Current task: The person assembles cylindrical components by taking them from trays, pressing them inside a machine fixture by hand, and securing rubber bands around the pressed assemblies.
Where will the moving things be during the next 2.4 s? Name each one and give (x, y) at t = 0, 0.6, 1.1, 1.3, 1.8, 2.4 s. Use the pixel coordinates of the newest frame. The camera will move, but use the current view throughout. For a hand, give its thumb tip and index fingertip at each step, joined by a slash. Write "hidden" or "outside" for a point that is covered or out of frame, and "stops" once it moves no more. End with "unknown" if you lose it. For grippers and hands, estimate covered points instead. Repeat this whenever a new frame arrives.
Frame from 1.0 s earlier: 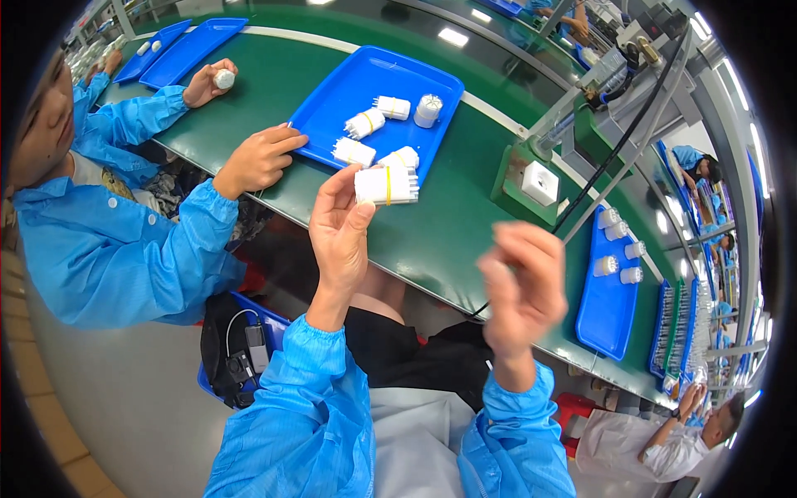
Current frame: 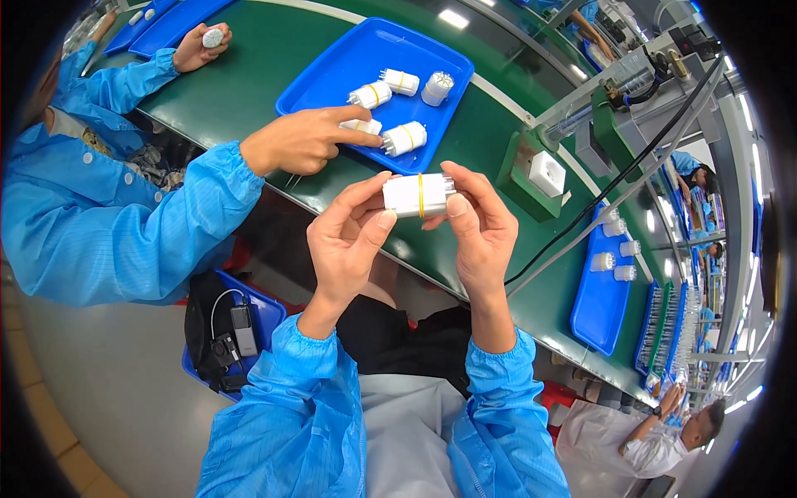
white cylindrical assembly with yellow rubber band: (417, 195) (436, 207) (471, 250) (487, 261) (488, 270) (490, 268)
left hand: (392, 217)/(384, 173) (413, 229)/(411, 188) (427, 245)/(453, 221) (456, 277)/(472, 238) (458, 306)/(472, 254) (467, 316)/(475, 251)
right hand: (447, 199)/(444, 165) (466, 198)/(459, 175) (510, 253)/(510, 205) (518, 263)/(521, 228) (514, 267)/(514, 238) (521, 266)/(512, 234)

